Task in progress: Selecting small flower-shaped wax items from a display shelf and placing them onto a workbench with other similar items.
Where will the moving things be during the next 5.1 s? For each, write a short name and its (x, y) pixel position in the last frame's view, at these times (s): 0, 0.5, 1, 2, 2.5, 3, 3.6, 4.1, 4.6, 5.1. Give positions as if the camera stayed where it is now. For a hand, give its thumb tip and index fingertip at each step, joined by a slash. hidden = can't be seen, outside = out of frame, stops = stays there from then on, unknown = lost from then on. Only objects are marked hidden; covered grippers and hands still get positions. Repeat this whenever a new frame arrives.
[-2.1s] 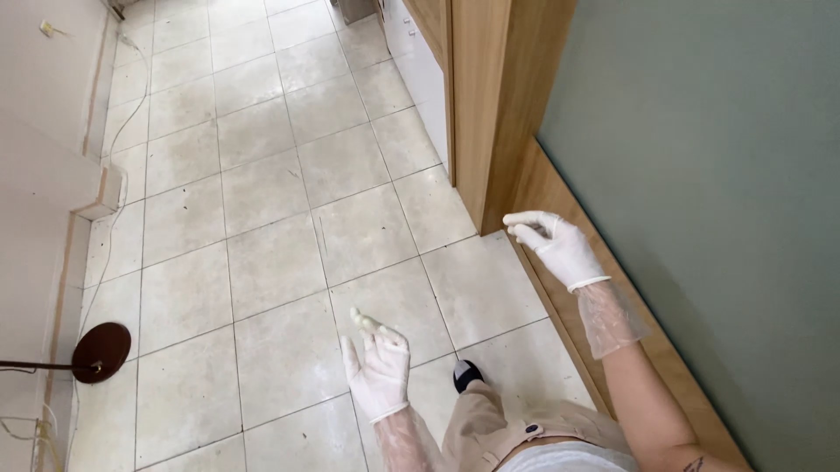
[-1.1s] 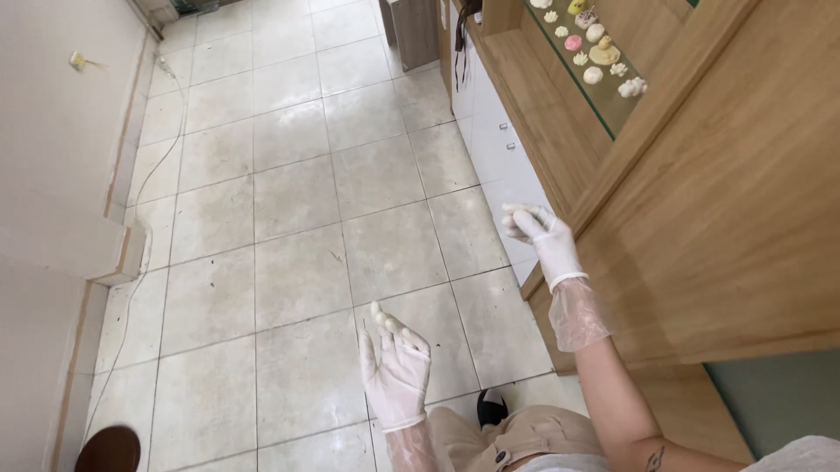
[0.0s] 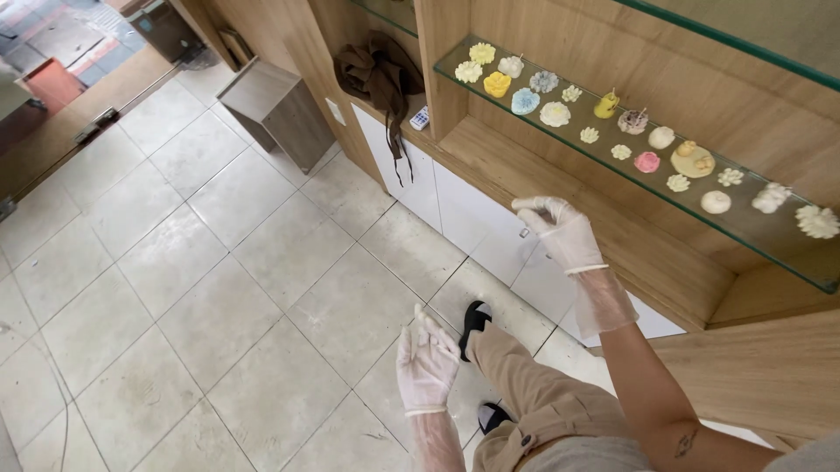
yellow wax flower: (497, 84) (497, 84) (497, 84) (507, 69) (482, 34) (526, 59) (647, 251) outside outside outside
left hand: (400, 330)/(411, 305) (414, 139)/(426, 136) (488, 100)/(487, 78) (493, 91)/(495, 71) (457, 42)/(473, 37) (498, 39)/(534, 59) (627, 207)/(665, 239) outside outside outside
right hand: (520, 217)/(516, 208) (506, 83)/(506, 74) (508, 79)/(529, 46) (496, 80)/(521, 48) (465, 44)/(495, 7) (504, 77)/(552, 43) (609, 254)/(679, 265) outside outside outside

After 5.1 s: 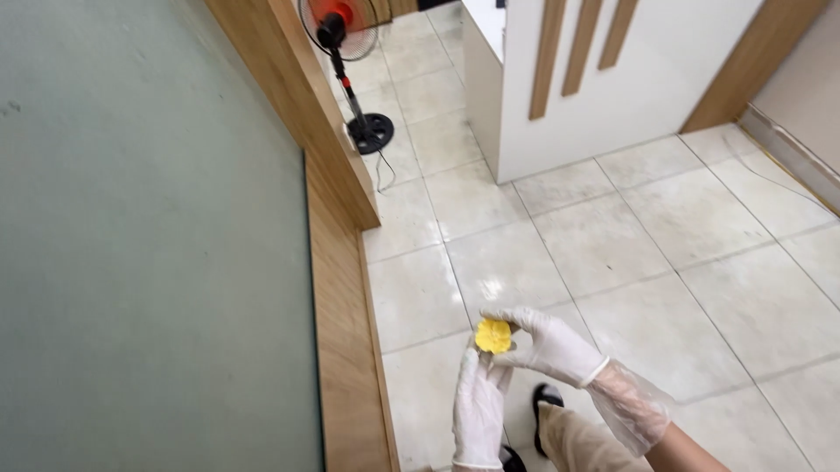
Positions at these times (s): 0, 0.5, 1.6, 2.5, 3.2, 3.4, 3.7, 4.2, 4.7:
yellow wax flower: (493, 336) (471, 116) outside outside outside outside outside outside outside
left hand: (466, 356)/(482, 328) (451, 165)/(462, 156) (381, 20)/(396, 24) outside outside outside outside outside outside
right hand: (494, 362)/(481, 307) (475, 172)/(469, 142) (390, 22)/(395, 8) outside outside outside outside outside outside

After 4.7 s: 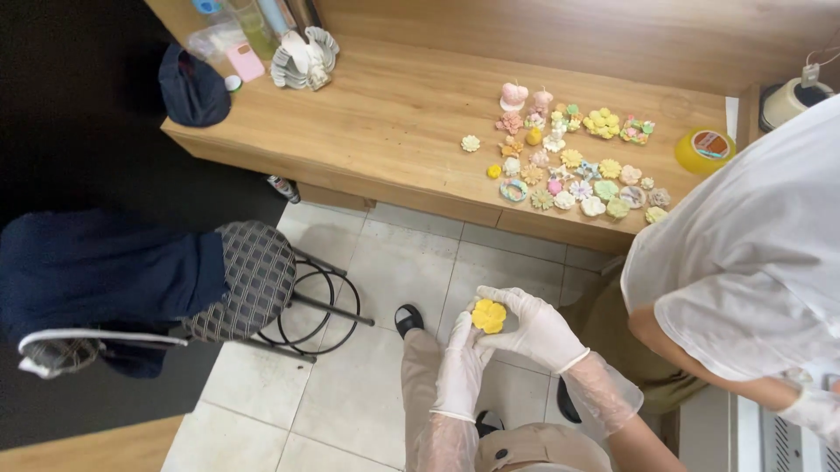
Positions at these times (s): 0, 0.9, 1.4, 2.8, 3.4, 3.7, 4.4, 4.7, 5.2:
yellow wax flower: (488, 315) (429, 152) (454, 95) (426, 96) hidden hidden hidden hidden hidden
left hand: (461, 316)/(479, 301) (415, 163)/(434, 173) (407, 118)/(426, 122) (274, 273)/(283, 253) outside outside outside outside unknown
right hand: (485, 342)/(481, 290) (423, 174)/(428, 146) (450, 119)/(458, 101) (310, 157)/(302, 150) outside outside outside unknown

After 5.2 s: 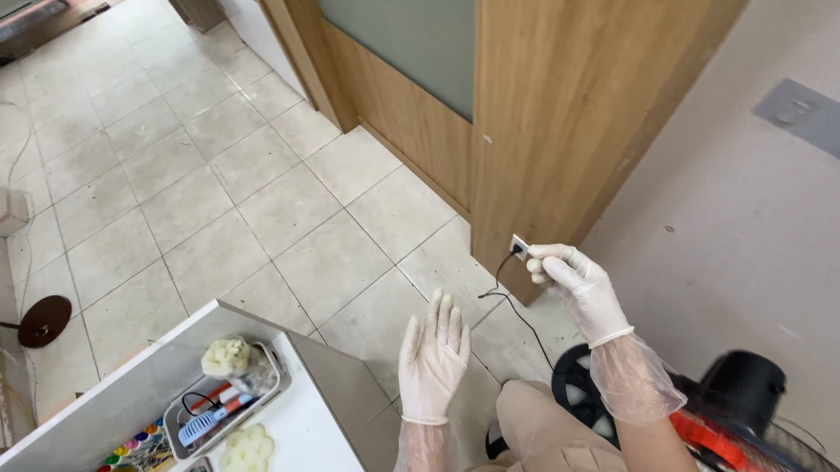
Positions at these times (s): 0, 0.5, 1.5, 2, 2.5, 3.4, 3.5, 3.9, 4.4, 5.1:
left hand: (412, 321)/(436, 292) (284, 191)/(293, 171) (130, 67)/(134, 55) (116, 84)/(123, 78) (90, 16)/(97, 11) outside outside outside outside outside
right hand: (548, 260)/(536, 253) (392, 80)/(384, 78) outside outside outside outside outside outside outside outside

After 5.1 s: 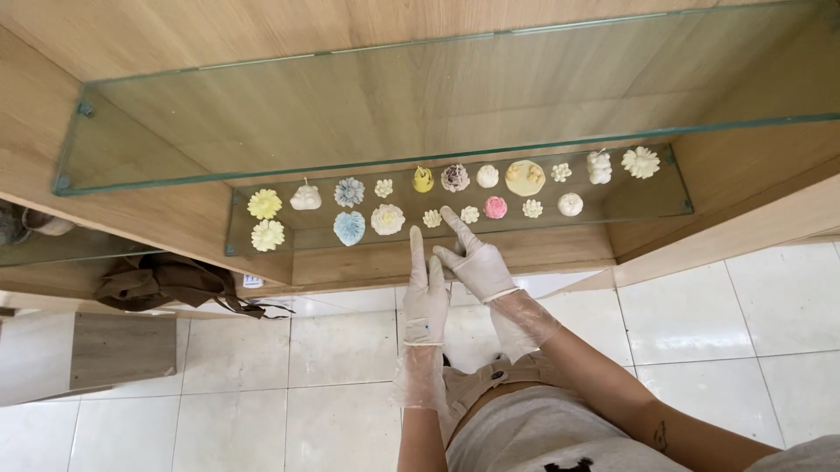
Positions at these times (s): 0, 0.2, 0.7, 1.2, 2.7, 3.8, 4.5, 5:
small cream wax flower: (432, 218) (432, 218) (431, 223) (464, 238) outside outside outside outside
left hand: (436, 262)/(411, 231) (435, 253)/(411, 223) (435, 257)/(416, 222) (449, 272)/(446, 237) outside outside outside outside
right hand: (439, 254)/(448, 208) (433, 247)/(443, 203) (428, 239)/(439, 213) (457, 253)/(473, 231) outside outside outside outside

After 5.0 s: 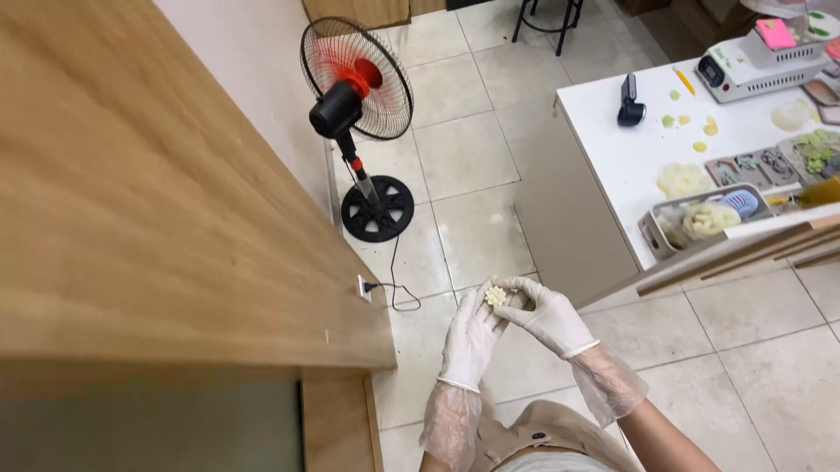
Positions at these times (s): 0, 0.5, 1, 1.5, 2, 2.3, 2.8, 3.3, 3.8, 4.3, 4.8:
small cream wax flower: (495, 296) (455, 172) (438, 17) outside outside outside outside outside outside outside outside
left hand: (468, 293)/(495, 279) (431, 162)/(458, 162) (417, 16)/(438, 18) outside outside outside outside outside outside outside outside
right hand: (499, 311)/(502, 285) (458, 182)/(461, 169) (442, 21)/(441, 8) outside outside outside outside outside outside outside outside

